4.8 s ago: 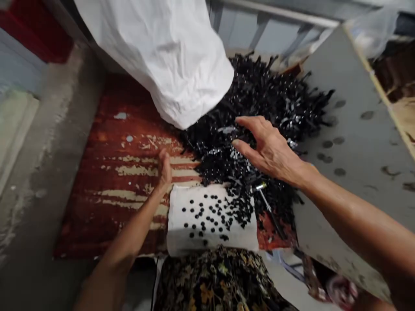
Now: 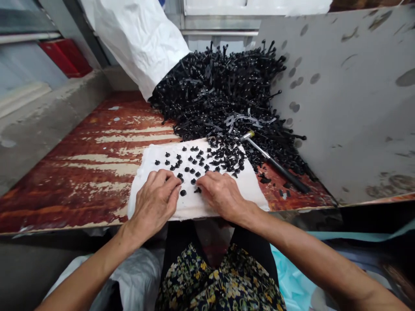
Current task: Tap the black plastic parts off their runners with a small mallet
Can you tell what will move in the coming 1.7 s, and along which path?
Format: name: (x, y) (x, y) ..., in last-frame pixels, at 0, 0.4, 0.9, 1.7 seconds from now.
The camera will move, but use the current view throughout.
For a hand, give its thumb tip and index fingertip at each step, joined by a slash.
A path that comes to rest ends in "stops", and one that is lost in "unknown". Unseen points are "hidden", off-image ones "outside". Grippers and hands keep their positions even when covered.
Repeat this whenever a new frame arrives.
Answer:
small black plastic part: (198, 189) (213, 189) (215, 187) (215, 187)
left hand: (177, 185)/(181, 185) (196, 190)/(199, 190) (190, 187)/(192, 195) (226, 124)/(227, 123)
right hand: (204, 186)/(198, 187) (215, 182)/(211, 183) (220, 172)/(215, 171) (246, 168)/(237, 169)

